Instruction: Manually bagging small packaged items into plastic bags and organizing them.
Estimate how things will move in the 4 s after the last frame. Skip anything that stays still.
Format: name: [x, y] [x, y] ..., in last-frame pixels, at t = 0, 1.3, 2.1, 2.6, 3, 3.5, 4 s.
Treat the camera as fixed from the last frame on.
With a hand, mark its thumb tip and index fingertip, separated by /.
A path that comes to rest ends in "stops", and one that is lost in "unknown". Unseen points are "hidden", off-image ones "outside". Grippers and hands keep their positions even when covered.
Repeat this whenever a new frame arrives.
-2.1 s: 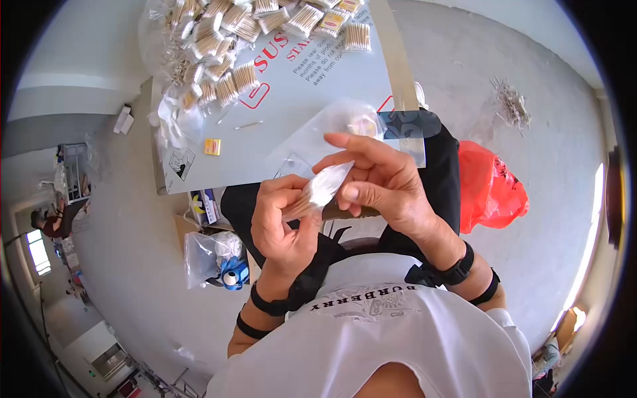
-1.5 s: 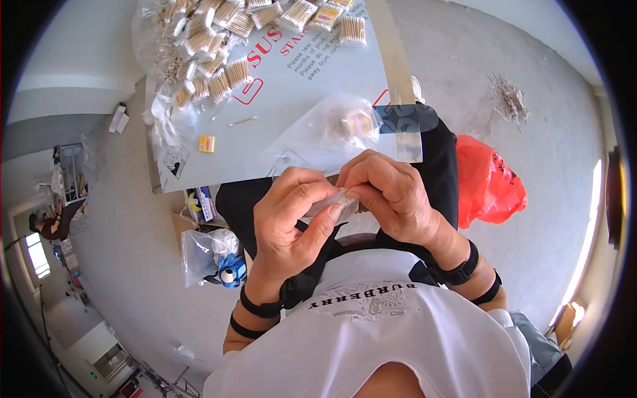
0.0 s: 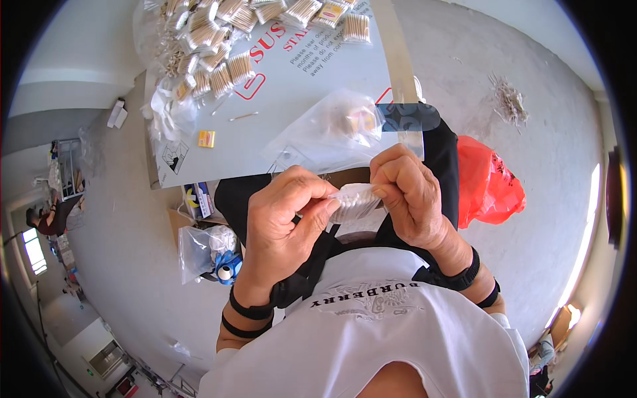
left hand: [333, 203]/[333, 195] [331, 201]/[337, 196] [308, 206]/[309, 201] [341, 199]/[345, 189] [337, 195]/[341, 191] [337, 199]/[336, 194] [343, 190]/[341, 189]
right hand: [372, 186]/[385, 184] [357, 206]/[367, 197] [397, 179]/[400, 163] [370, 189]/[374, 185] [366, 191]/[371, 183] [372, 189]/[369, 184] [367, 190]/[368, 185]

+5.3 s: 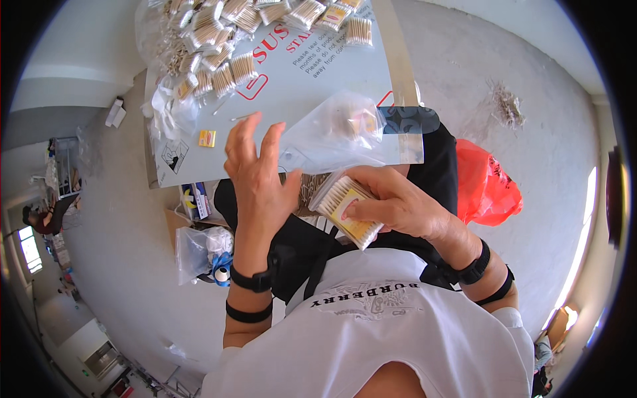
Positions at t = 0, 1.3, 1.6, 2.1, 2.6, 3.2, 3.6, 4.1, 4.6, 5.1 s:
large clear zip bag: [333, 134] [364, 138] [369, 142] [377, 132] [377, 135] [381, 144] [370, 131] [382, 134] stops
cotton swab packet: [346, 209] [328, 124] [331, 127] hidden hidden [337, 116] stops
cotton swab packet: [223, 81] [223, 81] [223, 81] [223, 81] [223, 81] [223, 81] [224, 74] [262, 90] [338, 108] [328, 117]
left hand: [284, 158]/[281, 129] [325, 140]/[322, 102] [334, 146]/[328, 102] [344, 131]/[337, 97] [334, 127]/[343, 104] [317, 118]/[317, 83] [237, 80]/[221, 85] [275, 93]/[260, 80] [342, 109]/[320, 83] [311, 116]/[311, 93]
right hand: [348, 210]/[337, 194] [333, 132]/[349, 120] [325, 124]/[342, 120] [353, 122]/[352, 107] [350, 126]/[349, 122] [361, 125]/[367, 118] [394, 174]/[384, 161] [381, 137]/[393, 144] [348, 148]/[352, 155] [343, 146]/[349, 147]

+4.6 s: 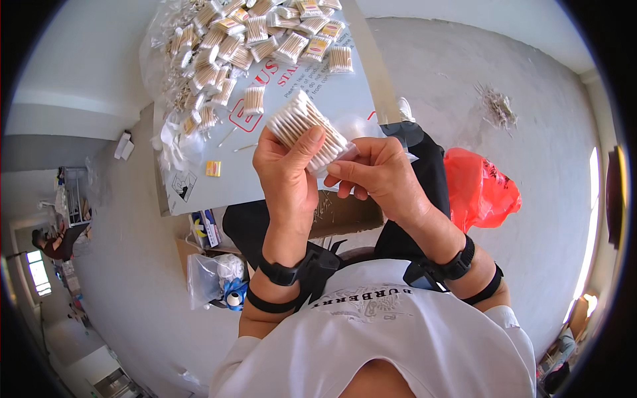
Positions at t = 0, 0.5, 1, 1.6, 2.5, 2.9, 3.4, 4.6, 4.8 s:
cotton swab packet: [309, 132] [303, 141] [319, 169] [318, 175] [319, 204] [277, 186] [294, 184] [292, 191] [299, 189]
left hand: [318, 133]/[301, 114] [295, 142]/[296, 122] [337, 200]/[327, 158] [331, 175]/[320, 155] [304, 194]/[300, 192] [273, 186]/[271, 183] [291, 182]/[286, 182] [287, 178]/[281, 177] [281, 184]/[278, 181]
right hand: [329, 165]/[334, 171] [325, 164]/[331, 165] [337, 177]/[347, 170] [342, 171]/[341, 159] [320, 192]/[325, 185] [299, 192]/[298, 185] [306, 177]/[303, 170] [301, 176]/[301, 166] [318, 171]/[318, 162]

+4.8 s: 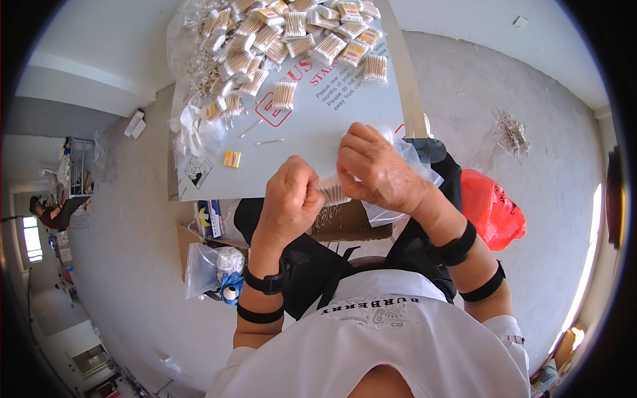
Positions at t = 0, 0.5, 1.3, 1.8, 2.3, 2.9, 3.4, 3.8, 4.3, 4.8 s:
large clear zip bag: [410, 164] [410, 164] [410, 164] [381, 171] [360, 158] [361, 147] [361, 149] [361, 152] [367, 154] [360, 155]
cotton swab packet: [334, 191] [354, 201] [364, 210] [408, 209] hidden hidden hidden hidden hidden hidden
left hand: [309, 184]/[309, 180] [323, 192]/[322, 188] [324, 179]/[323, 181] [386, 219]/[391, 210] [374, 163]/[378, 153] [372, 138]/[376, 133] [363, 158]/[366, 134] [360, 157]/[358, 138] [375, 154]/[372, 147] [365, 89]/[374, 73]
right hand: [349, 175]/[352, 167] [357, 187]/[355, 176] [433, 182]/[430, 153] [422, 179]/[419, 157] [401, 155]/[397, 152] [381, 176]/[387, 125] [375, 164]/[381, 134] [383, 156]/[387, 137] [385, 178]/[381, 137] [381, 185]/[381, 138]

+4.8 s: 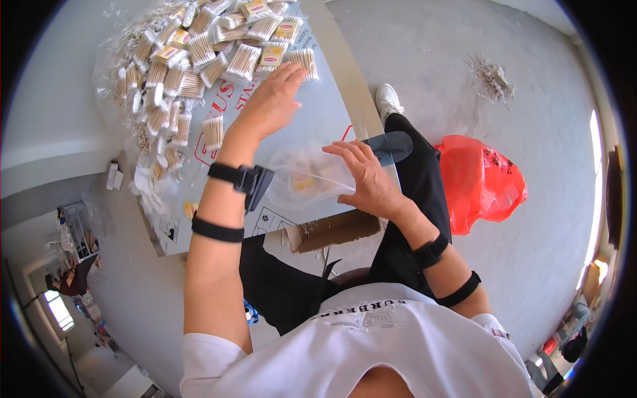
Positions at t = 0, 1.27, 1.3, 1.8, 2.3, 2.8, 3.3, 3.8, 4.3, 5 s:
large clear zip bag: [311, 177] [297, 183] [297, 183] [297, 183] [312, 177] [303, 190] [334, 183] [357, 169] [357, 160] [358, 160]
cotton swab packet: [303, 64] [241, 109] [233, 121] [331, 183] [310, 205] hidden hidden hidden hidden hidden
left hand: [299, 95]/[303, 73] [244, 117]/[242, 98] [237, 126]/[232, 105] [309, 195]/[313, 181] [306, 183]/[312, 168] [286, 161]/[279, 163] [311, 168]/[313, 159] [330, 191]/[329, 133] [329, 183]/[320, 134] [334, 165]/[320, 135]
right hand: [344, 200]/[329, 150] [324, 184]/[331, 176] [331, 178]/[339, 173] [355, 188]/[330, 175] [343, 188]/[318, 178] [334, 181]/[336, 180] [330, 166]/[326, 161] [344, 168]/[340, 157] [350, 161]/[351, 147] [333, 172]/[325, 161]

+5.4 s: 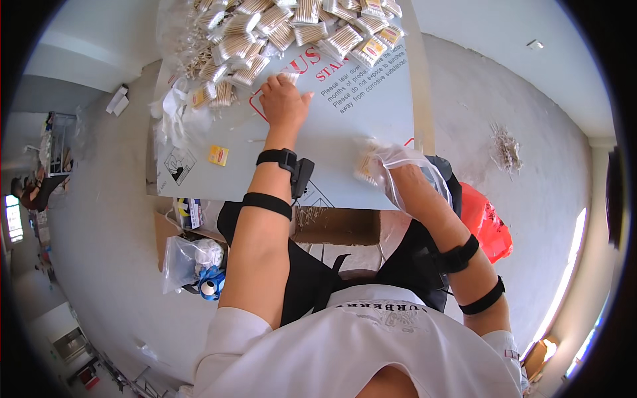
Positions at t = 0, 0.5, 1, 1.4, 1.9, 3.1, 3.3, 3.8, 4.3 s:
large clear zip bag: [398, 171] [394, 168] [394, 171] [406, 180] [425, 183] [399, 177] [399, 175] [418, 175] [417, 180]
cotton swab packet: hidden hidden hidden [308, 114] [439, 178] [415, 179] [414, 177] hidden hidden
cotton swab packet: [286, 80] [267, 66] [311, 95] [328, 104] [328, 104] [328, 104] [329, 100] hidden hidden
cotton swab packet: hidden [238, 69] [273, 103] [259, 110] stops
left hand: [304, 93]/[286, 80] [268, 80]/[257, 80] [317, 114]/[303, 105] [312, 119]/[305, 107] [421, 183]/[430, 160] [288, 110]/[280, 103] [310, 113]/[303, 101] [394, 182]/[406, 172] [391, 169]/[392, 154]
right hand: [383, 171]/[375, 156] [399, 177]/[391, 165] [409, 184]/[402, 174] [440, 191]/[451, 180] [453, 175]/[456, 174] [448, 174]/[445, 180] [446, 172]/[445, 177] [444, 171]/[448, 176] [454, 180]/[461, 178]

